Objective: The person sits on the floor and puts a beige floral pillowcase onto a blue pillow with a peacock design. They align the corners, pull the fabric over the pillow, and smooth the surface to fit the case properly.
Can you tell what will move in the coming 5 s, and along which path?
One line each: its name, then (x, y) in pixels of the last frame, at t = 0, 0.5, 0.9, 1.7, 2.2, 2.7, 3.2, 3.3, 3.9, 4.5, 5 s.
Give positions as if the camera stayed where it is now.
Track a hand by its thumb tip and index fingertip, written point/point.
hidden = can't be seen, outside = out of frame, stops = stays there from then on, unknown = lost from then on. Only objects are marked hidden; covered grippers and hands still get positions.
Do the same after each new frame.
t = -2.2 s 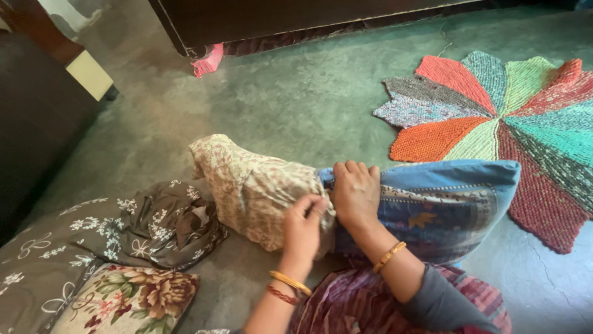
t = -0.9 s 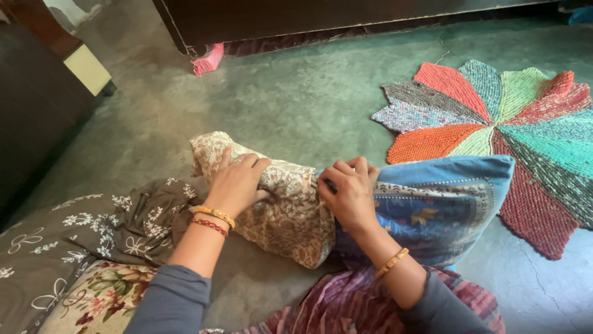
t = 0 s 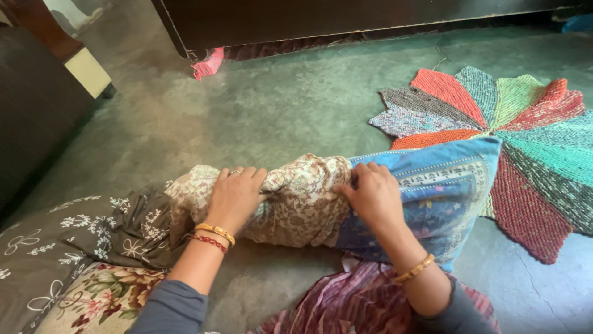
beige floral pillowcase: (271, 204) (255, 218) (246, 215) (250, 209) (227, 230) (218, 224) (218, 215) (217, 214) (226, 204) (232, 195) (266, 209)
blue peacock pillow: (417, 199) (381, 200) (370, 201) (373, 194) (383, 188) (365, 189) (376, 184) (378, 184) (375, 159) (363, 138) (395, 206)
left hand: (265, 197)/(259, 180) (261, 185)/(249, 169) (264, 229)/(255, 204) (247, 244)/(255, 225) (211, 221)/(220, 199) (196, 197)/(198, 189) (254, 220)/(228, 189) (247, 219)/(223, 180) (231, 197)/(217, 163) (218, 223)/(198, 189) (243, 250)/(233, 216)
right hand: (339, 183)/(355, 178) (322, 195)/(328, 195) (313, 227)/(320, 230) (319, 229)/(326, 236) (331, 180)/(327, 175) (296, 215)/(290, 171) (309, 176)/(310, 171) (307, 189)/(304, 178) (323, 188)/(327, 191) (339, 160)/(337, 169) (333, 213)/(343, 213)

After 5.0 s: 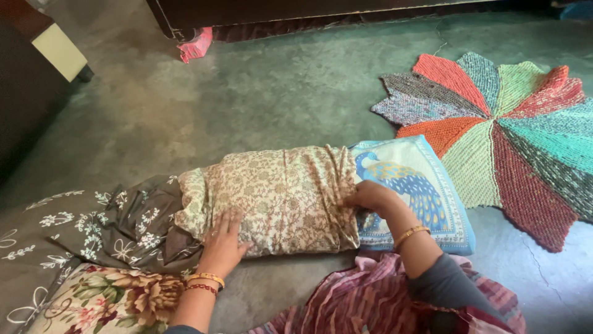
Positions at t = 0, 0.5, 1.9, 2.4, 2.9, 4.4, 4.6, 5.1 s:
beige floral pillowcase: (273, 199) (278, 198) (235, 200) (231, 193) (218, 199) (263, 162) stops
blue peacock pillow: (408, 195) (413, 192) (362, 202) (352, 205) (333, 210) (337, 250) stops
left hand: (251, 242)/(239, 207) (243, 237)/(247, 210) (239, 234)/(244, 207) (211, 200)/(219, 186) (199, 218)/(197, 214) (258, 222)/(257, 219) (268, 221)/(264, 219) (261, 215)/(261, 215)
right hand: (343, 202)/(353, 203) (355, 193)/(365, 195) (306, 240)/(313, 234) (307, 239)/(312, 236) (304, 276)/(304, 223) (303, 214)/(298, 204) (303, 212)/(296, 207) (297, 219)/(287, 212)

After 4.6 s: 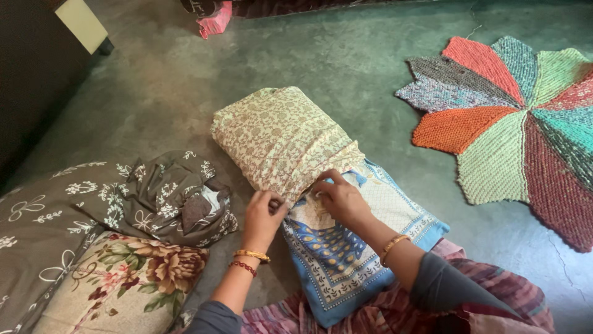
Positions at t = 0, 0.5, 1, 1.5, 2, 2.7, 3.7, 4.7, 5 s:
beige floral pillowcase: (283, 142) (282, 140) (282, 141) (281, 139) (281, 142) (280, 144) (280, 144) (275, 131) (264, 133)
blue peacock pillow: (356, 237) (355, 235) (355, 235) (355, 235) (362, 226) (366, 224) (368, 228) (349, 208) (338, 202)
left hand: (284, 204)/(280, 202) (277, 198)/(276, 198) (276, 193)/(272, 194) (290, 204)/(286, 199) (290, 199)/(290, 195) (297, 215)/(299, 203) (295, 207)/(291, 206) (266, 188)/(266, 185) (275, 189)/(269, 182)
right hand: (321, 196)/(314, 191) (314, 203)/(305, 195) (315, 204)/(314, 201) (304, 205)/(306, 197) (306, 233)/(309, 206) (310, 209)/(316, 194) (303, 259)/(321, 211) (336, 173)/(330, 158) (343, 166)/(336, 150)

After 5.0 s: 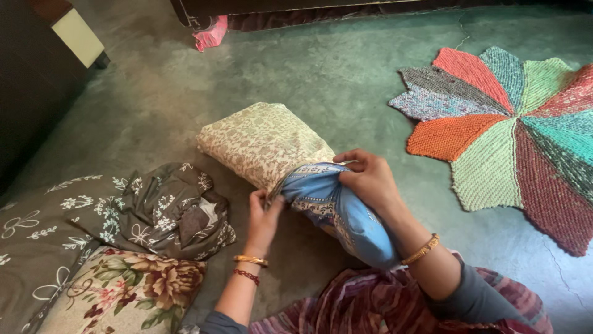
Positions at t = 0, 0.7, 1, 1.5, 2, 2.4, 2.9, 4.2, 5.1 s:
beige floral pillowcase: (264, 146) (271, 153) (266, 163) (266, 166) (265, 165) (265, 165) (268, 166) (261, 143) (259, 137)
blue peacock pillow: (339, 213) (361, 231) (365, 235) (365, 236) (366, 234) (367, 236) (363, 237) (378, 213) (380, 217)
left hand: (275, 201)/(269, 194) (297, 211)/(295, 197) (302, 223)/(292, 219) (317, 227)/(311, 230) (326, 236)/(310, 218) (332, 250)/(310, 223) (323, 238)/(312, 233) (316, 207)/(301, 183) (290, 177)/(284, 168)
right hand: (343, 177)/(336, 162) (316, 215)/(316, 200) (308, 233)/(306, 221) (342, 189)/(341, 176) (331, 197)/(327, 183) (325, 198)/(325, 193) (370, 183)/(396, 181) (337, 207)/(345, 182) (362, 211)/(343, 184)

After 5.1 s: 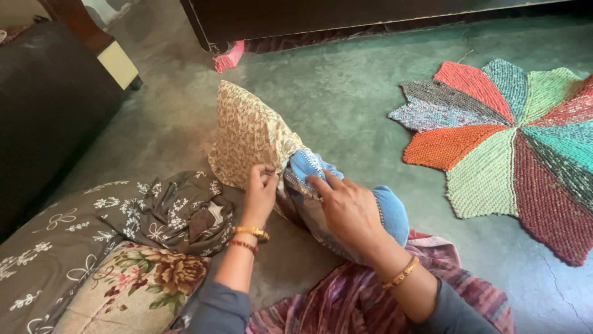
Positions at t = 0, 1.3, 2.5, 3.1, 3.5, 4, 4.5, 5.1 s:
beige floral pillowcase: (250, 139) (265, 144) (270, 141) (269, 145) (270, 145) (289, 145) (279, 136) (262, 162)
blue peacock pillow: (341, 206) (365, 215) (356, 215) (360, 218) (356, 220) (344, 240) (360, 202) (344, 209)
left hand: (277, 175)/(272, 167) (318, 185)/(315, 174) (324, 170)/(324, 169) (332, 184)/(333, 176) (329, 176)/(329, 169) (349, 174)/(352, 167) (300, 205)/(297, 196) (289, 236)/(281, 233)
right hand: (329, 202)/(312, 178) (345, 192)/(347, 165) (341, 201)/(330, 185) (358, 170)/(354, 171) (345, 218)/(353, 182) (338, 182)/(339, 177) (310, 208)/(304, 191) (299, 233)/(296, 223)

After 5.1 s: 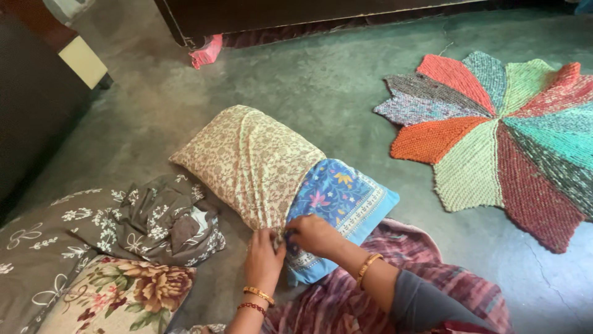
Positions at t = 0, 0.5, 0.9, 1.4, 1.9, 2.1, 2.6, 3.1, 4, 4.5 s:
beige floral pillowcase: (250, 165) (246, 165) (249, 171) (255, 168) (268, 154) (267, 156) (262, 149) (271, 154) (271, 161) (274, 156)
blue peacock pillow: (337, 212) (338, 210) (340, 227) (343, 223) (320, 223) (322, 228) (312, 230) (318, 236) (272, 248) (304, 236)
left hand: (282, 242)/(273, 239) (291, 234)/(287, 235) (309, 246)/(293, 230) (309, 244)/(286, 212) (270, 228)/(267, 203) (273, 219)/(278, 197) (294, 165)/(297, 157) (331, 169)/(331, 167) (321, 200)/(323, 196) (263, 226)/(261, 212)
right hand: (292, 238)/(288, 228) (291, 219)/(283, 208) (324, 189)/(319, 181) (326, 191)/(321, 187) (345, 182)/(363, 177) (340, 197)/(355, 200) (326, 196)/(333, 177) (326, 179)/(331, 173) (324, 199)/(335, 189) (337, 201)/(343, 197)

